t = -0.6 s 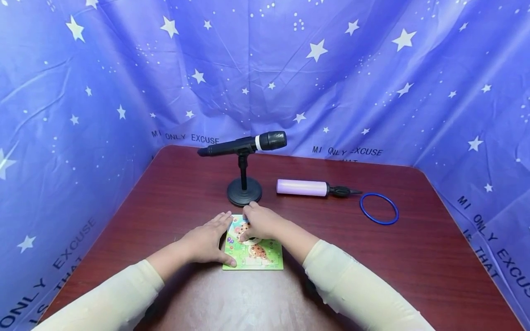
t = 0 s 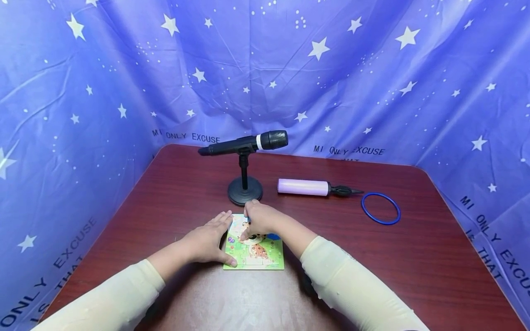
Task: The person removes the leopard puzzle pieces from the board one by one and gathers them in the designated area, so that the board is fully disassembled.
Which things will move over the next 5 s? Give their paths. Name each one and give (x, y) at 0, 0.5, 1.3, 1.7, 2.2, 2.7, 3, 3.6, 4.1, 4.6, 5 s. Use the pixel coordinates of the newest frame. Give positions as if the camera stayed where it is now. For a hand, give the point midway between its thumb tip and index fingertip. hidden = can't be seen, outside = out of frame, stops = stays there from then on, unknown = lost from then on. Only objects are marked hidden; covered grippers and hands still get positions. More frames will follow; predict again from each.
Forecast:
blue and orange corner puzzle piece: (238, 224) (240, 223) (275, 213) (299, 221) (298, 224) stops
leopard forehead puzzle piece: (255, 225) (255, 225) (255, 225) (255, 225) (255, 225) (255, 225) (255, 225) (254, 224) (254, 225) (255, 225) (266, 218)
right hand: (246, 230) (245, 221) (282, 207) (306, 217) (305, 219) (291, 212) (258, 224) (251, 233) (250, 226) (254, 221) (268, 213)

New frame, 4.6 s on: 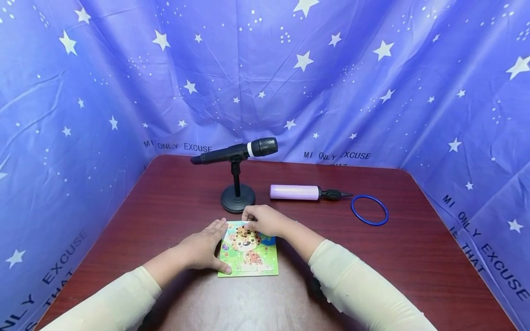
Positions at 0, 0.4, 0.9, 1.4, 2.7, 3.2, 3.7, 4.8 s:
leopard forehead puzzle piece: (248, 230) (258, 223) (301, 217) (313, 228) hidden hidden hidden (312, 228)
right hand: (247, 226) (261, 218) (302, 213) (313, 225) (264, 228) (261, 237) (260, 238) (275, 221)

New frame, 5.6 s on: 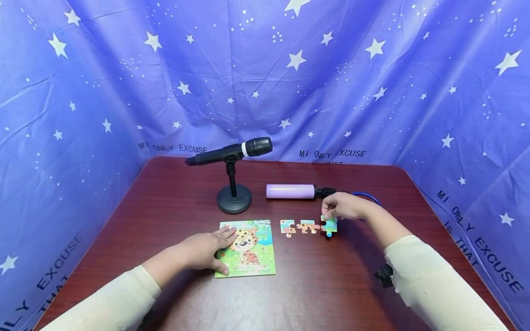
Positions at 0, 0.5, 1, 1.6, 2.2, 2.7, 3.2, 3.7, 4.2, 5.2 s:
green and blue edge puzzle piece: (263, 246) (263, 246) (263, 246) (263, 246) (263, 246) (263, 246) (261, 244) (262, 242) (297, 228) (332, 246)
right hand: (329, 218) (330, 222) (328, 222) (308, 210) (259, 246) (261, 249) (261, 241) (266, 237) (304, 222) (339, 240)

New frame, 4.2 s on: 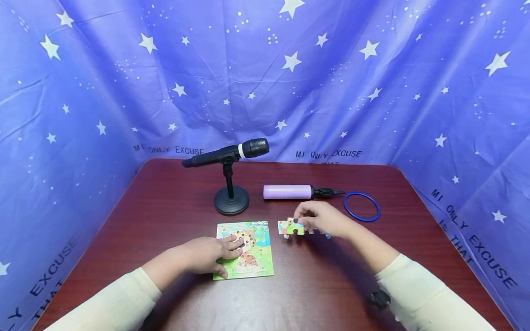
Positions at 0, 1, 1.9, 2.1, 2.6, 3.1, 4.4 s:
green and blue edge puzzle piece: (294, 228) (330, 245) stops
right hand: (301, 222) (337, 240) (337, 239) (332, 232) (269, 235) (250, 251) (251, 240)

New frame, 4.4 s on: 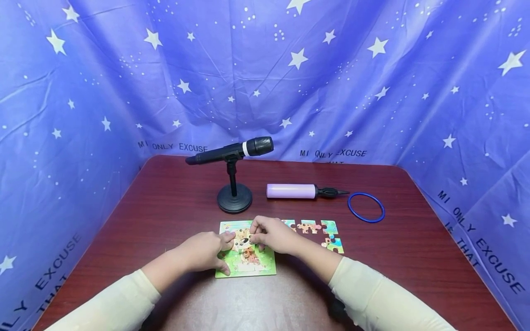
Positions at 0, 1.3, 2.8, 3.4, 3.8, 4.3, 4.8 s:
leopard face puzzle piece: (245, 241) (314, 244) stops
right hand: (254, 239) (323, 240) (249, 249) (245, 256) (244, 251) (244, 258) (247, 253)

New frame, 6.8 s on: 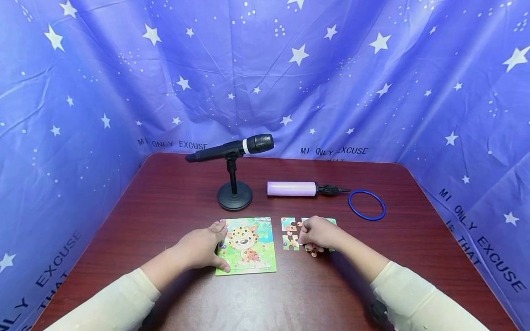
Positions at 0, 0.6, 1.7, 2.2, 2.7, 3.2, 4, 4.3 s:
green corner puzzle piece: (265, 260) (265, 260) (263, 257) (270, 247) (307, 239) (332, 254) (340, 262) (340, 262)
left hand: (231, 250) (232, 249) (241, 242) stops
right hand: (306, 244) (269, 258) (265, 257) (274, 240) (312, 231) (337, 246) (348, 257) (349, 258)

